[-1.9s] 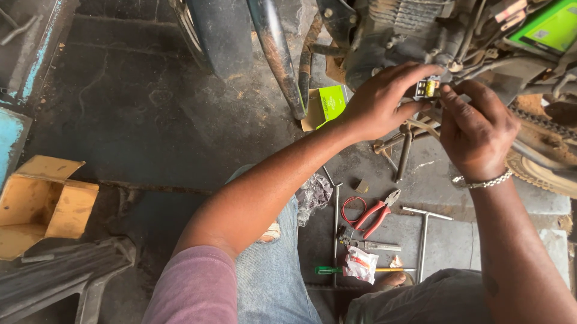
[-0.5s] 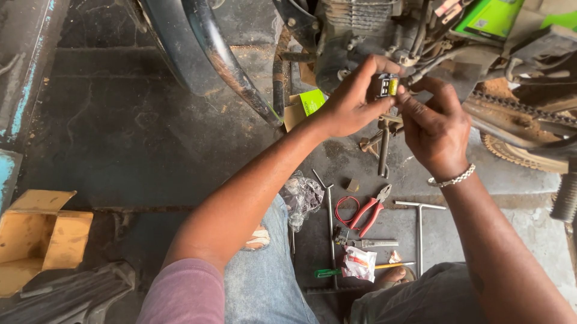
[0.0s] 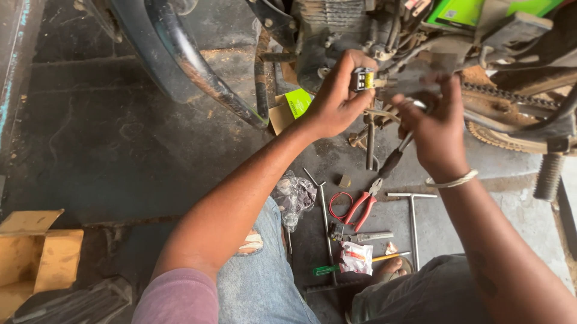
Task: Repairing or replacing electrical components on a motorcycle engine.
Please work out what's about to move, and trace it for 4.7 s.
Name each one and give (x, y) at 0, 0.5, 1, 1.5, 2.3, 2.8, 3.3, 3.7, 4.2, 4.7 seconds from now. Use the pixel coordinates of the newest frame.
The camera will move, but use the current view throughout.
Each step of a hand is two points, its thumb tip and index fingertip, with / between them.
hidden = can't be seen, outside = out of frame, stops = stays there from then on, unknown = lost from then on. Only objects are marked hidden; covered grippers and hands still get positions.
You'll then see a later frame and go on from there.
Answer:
black and yellow starter relay: (363, 80) (361, 83) (366, 76) (363, 79) (366, 79) (374, 86) (373, 88) stops
ratchet wrench with dark grip: (403, 144) (400, 186) (383, 180) (424, 165) (440, 161) (441, 140) (426, 107) (424, 103) (440, 73) (436, 80)
left hand: (371, 90)/(371, 69) (368, 92)/(368, 72) (374, 88)/(373, 67) (373, 89)/(372, 69) (373, 89)/(375, 66) (377, 94)/(379, 71) (375, 99)/(379, 72) (372, 100)/(380, 73) (382, 104)/(385, 69) (395, 95)/(386, 78)
right hand: (396, 101)/(416, 83) (402, 141)/(392, 155) (389, 165)/(376, 178) (436, 148)/(421, 149) (447, 142)/(430, 140) (423, 143)/(426, 134) (394, 122)/(409, 92) (399, 118)/(407, 86) (414, 123)/(388, 96) (404, 120)/(392, 92)

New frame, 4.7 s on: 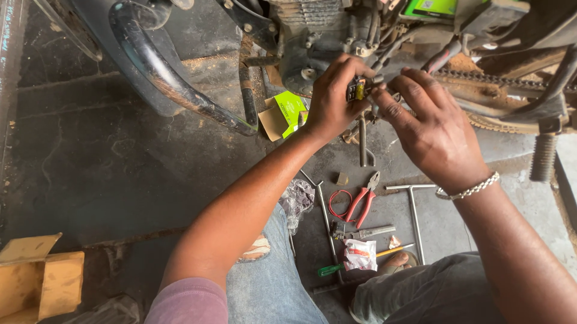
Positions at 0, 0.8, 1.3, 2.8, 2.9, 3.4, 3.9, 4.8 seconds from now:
black and yellow starter relay: (357, 90) (358, 90) (361, 87) (360, 78) (359, 76) (357, 72) (367, 75) (366, 77)
ratchet wrench with dark grip: (420, 73) (426, 78) (406, 99) (424, 82) (422, 79) (421, 80) (410, 57) (412, 94)
right hand: (392, 116)/(377, 89) (391, 120)/(375, 85) (386, 114)/(391, 81) (385, 98)/(394, 83) (380, 102)/(397, 92) (380, 94)/(389, 82) (372, 87)/(376, 63) (377, 90)/(379, 80)

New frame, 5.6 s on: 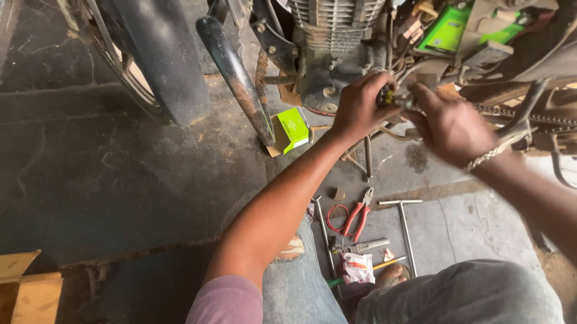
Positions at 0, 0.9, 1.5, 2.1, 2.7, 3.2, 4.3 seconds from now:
black and yellow starter relay: (386, 95) (392, 104) (391, 113) (386, 110) (392, 113) (388, 109) (393, 113)
ratchet wrench with dark grip: (437, 110) (432, 122) (444, 99) (424, 140) (444, 107) (433, 123) (444, 105)
left hand: (404, 105)/(392, 86) (411, 118)/(398, 92) (402, 124)/(396, 100) (412, 119)/(389, 105) (406, 116)/(397, 101) (412, 121)/(397, 104) (415, 121)/(396, 105)
right hand: (409, 113)/(405, 100) (406, 119)/(406, 99) (419, 125)/(414, 107) (404, 120)/(415, 127) (399, 146)/(420, 118) (398, 112)/(426, 110) (400, 125)/(425, 118)

